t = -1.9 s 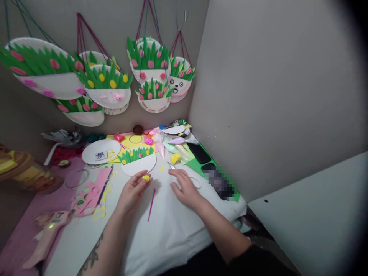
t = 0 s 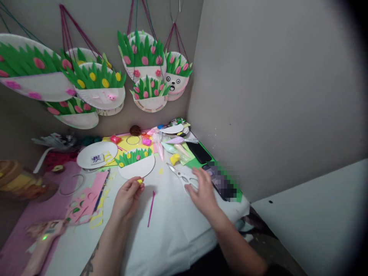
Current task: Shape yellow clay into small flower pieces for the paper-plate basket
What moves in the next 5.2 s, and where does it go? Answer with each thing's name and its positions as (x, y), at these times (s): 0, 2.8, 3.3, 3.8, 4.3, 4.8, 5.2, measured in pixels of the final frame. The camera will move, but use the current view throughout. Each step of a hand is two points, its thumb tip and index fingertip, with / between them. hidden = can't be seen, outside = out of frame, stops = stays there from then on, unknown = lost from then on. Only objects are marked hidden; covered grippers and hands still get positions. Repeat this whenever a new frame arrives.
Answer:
right hand: (179, 186)/(181, 171) (104, 216)/(100, 184) (107, 228)/(96, 194) (103, 247)/(91, 205) (181, 202)/(182, 172) (221, 192)/(234, 180) (232, 191)/(229, 184)

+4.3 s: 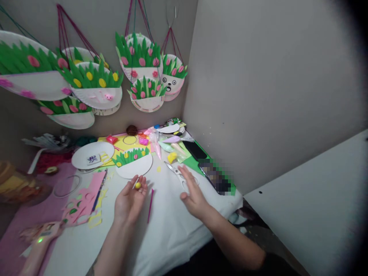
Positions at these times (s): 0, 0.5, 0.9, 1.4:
left hand: (133, 182)/(137, 177) (149, 187)/(121, 170) (136, 180)/(133, 175) (136, 182)/(136, 175)
right hand: (181, 195)/(180, 168) (217, 186)/(228, 174) (227, 185)/(223, 179) (229, 183)/(224, 178)

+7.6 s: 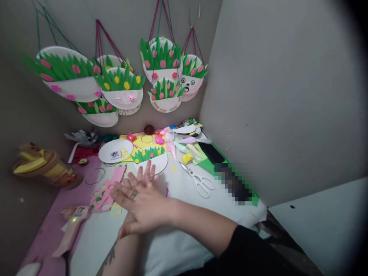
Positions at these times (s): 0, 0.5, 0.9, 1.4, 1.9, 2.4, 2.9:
small yellow clay ball: hidden hidden hidden hidden (153, 189) (152, 190) (161, 181)
right hand: (120, 219)/(113, 182) (120, 220)/(111, 183) (125, 218)/(118, 180) (129, 221)/(119, 180) (144, 177)/(146, 152) (155, 191)/(150, 186) (161, 185)/(159, 177)

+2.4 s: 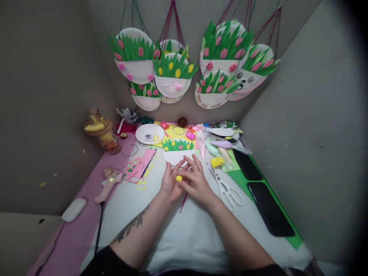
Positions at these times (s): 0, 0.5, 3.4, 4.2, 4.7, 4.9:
small yellow clay ball: (179, 179) (190, 174) (179, 185) (179, 179) (190, 174) (192, 173)
left hand: (170, 161)/(186, 159) (189, 171)/(191, 166) unknown
right hand: (181, 180)/(177, 174) (189, 177)/(189, 169) (165, 190)/(189, 156) (184, 175)/(180, 160) (189, 177)/(187, 172) (192, 175)/(190, 168)

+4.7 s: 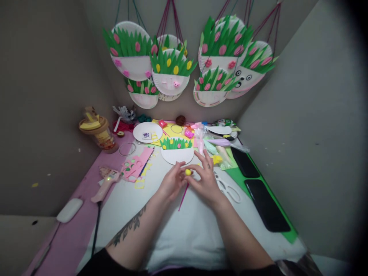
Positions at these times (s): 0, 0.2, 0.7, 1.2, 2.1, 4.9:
small yellow clay ball: (188, 172) (191, 171) (191, 170) (191, 172) (192, 173) (184, 189)
left hand: (179, 162)/(186, 162) (190, 169)/(189, 164) (188, 166)/(191, 163) (189, 168)/(191, 163) (190, 169)/(192, 162) (167, 177)/(174, 160)

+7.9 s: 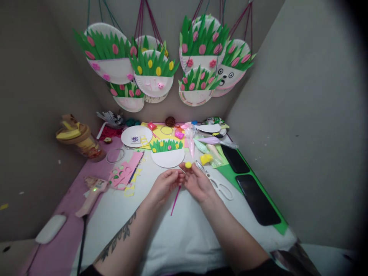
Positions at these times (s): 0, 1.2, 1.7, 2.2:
small yellow clay ball: (188, 165) (180, 177) (181, 180) (181, 180)
left hand: (180, 172)/(183, 173) (177, 174)/(183, 169) (178, 178)/(180, 164) (180, 180)/(180, 164)
right hand: (192, 162)/(184, 165) (180, 179)/(178, 172) (180, 182)/(179, 178) (180, 182)/(178, 178)

